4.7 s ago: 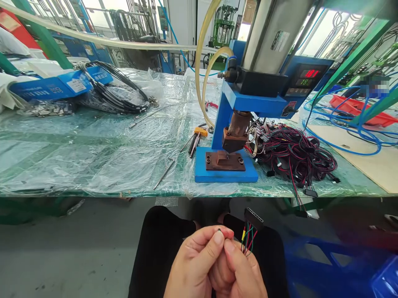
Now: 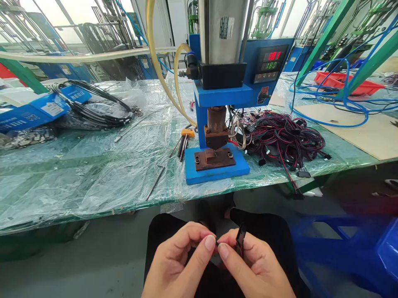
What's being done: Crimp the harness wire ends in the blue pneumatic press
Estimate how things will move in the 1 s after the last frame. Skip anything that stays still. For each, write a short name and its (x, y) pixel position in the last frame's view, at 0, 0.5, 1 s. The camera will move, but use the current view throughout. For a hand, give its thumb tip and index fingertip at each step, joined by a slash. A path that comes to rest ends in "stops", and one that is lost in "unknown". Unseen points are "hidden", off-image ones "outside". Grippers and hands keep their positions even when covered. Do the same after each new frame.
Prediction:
right hand: (218, 241)/(212, 254) (218, 239)/(216, 254) (216, 243)/(215, 262)

